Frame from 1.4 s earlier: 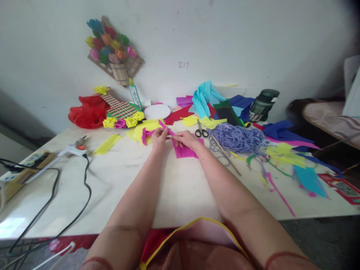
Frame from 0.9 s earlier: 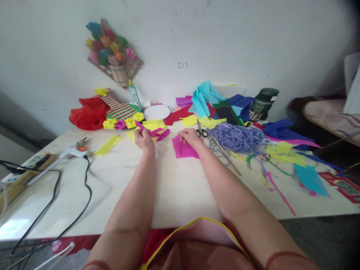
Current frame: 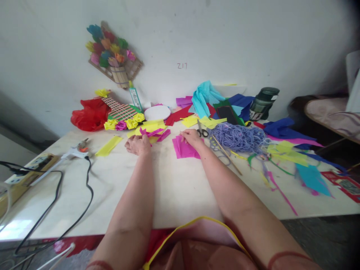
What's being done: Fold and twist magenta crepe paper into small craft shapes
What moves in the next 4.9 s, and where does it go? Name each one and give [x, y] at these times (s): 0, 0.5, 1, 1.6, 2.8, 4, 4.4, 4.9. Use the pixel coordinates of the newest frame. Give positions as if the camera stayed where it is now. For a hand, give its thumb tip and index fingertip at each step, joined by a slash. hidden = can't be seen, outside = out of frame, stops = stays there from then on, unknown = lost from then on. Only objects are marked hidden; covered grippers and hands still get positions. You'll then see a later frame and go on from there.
magenta crepe paper square: [185, 149] [185, 149] [185, 149] [183, 149] [181, 137] stops
left hand: [145, 135]/[144, 138] [144, 135]/[139, 133] [170, 136]/[170, 133] [173, 141]/[174, 135] [175, 137]/[173, 130] [174, 136]/[173, 134] [173, 136]/[169, 136] [174, 136]/[173, 135]
right hand: [181, 133]/[182, 139] [183, 130]/[182, 135] [185, 137]/[185, 138] [183, 145]/[182, 146] [185, 127]/[187, 127] [181, 128]/[184, 129] stops

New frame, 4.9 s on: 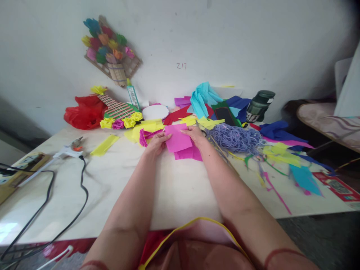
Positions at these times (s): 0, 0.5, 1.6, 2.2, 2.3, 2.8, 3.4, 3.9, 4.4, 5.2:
left hand: [172, 136]/[172, 135] [172, 134]/[168, 136] [171, 131]/[169, 136] [176, 139]/[172, 140] [175, 137]/[173, 139] [165, 129]/[164, 135] [171, 135]/[169, 136] [171, 136]/[170, 137] [171, 136]/[171, 136] [167, 135]/[169, 134]
right hand: [180, 130]/[183, 131] [180, 130]/[184, 132] [178, 131]/[182, 133] [183, 128]/[185, 130] [182, 128]/[185, 131] [179, 133]/[182, 135] [176, 137]/[179, 137] [177, 136]/[179, 138] [178, 135]/[177, 134] [181, 136]/[177, 135]

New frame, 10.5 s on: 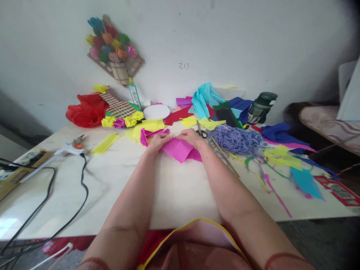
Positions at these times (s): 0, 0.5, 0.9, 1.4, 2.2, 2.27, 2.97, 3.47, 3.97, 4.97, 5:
magenta crepe paper square: [177, 149] [175, 136] [175, 139] [174, 141] [174, 140] [174, 140] [172, 144] [171, 144] [171, 145] [173, 143] [173, 143]
right hand: [175, 137]/[178, 139] [178, 130]/[179, 133] [179, 133]/[180, 134] [177, 134]/[184, 137] [177, 133]/[181, 137] [177, 133]/[179, 136] [179, 138]/[171, 137] [179, 139]/[170, 138] [178, 139]/[169, 139] [174, 134]/[179, 138] [174, 134]/[179, 138]

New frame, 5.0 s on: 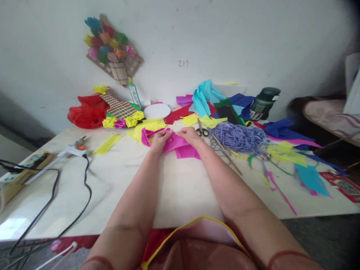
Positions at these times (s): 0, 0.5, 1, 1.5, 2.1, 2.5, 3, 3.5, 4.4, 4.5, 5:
left hand: [173, 132]/[170, 137] [170, 128]/[168, 133] [170, 130]/[169, 133] [170, 130]/[170, 134] [167, 127]/[165, 135] [170, 129]/[167, 135] stops
right hand: [175, 133]/[180, 137] [176, 129]/[179, 135] [177, 131]/[179, 134] [175, 132]/[180, 136] [177, 128]/[179, 132] [176, 132]/[181, 134] [179, 131]/[182, 130] [178, 134]/[177, 126] [176, 137]/[172, 135] stops

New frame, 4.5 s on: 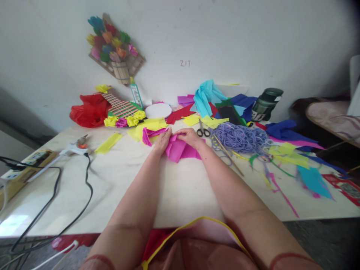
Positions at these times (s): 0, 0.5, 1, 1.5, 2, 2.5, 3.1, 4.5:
magenta crepe paper square: [175, 148] [175, 148] [175, 149] [176, 146] [175, 139] [177, 139] [177, 139] [180, 138]
right hand: [176, 137]/[173, 135] [177, 137]/[172, 136] [177, 137]/[172, 135] [179, 129]/[177, 130] [175, 136]/[178, 136] [177, 134]/[180, 136] [176, 132]/[177, 133] [177, 133]/[179, 131]

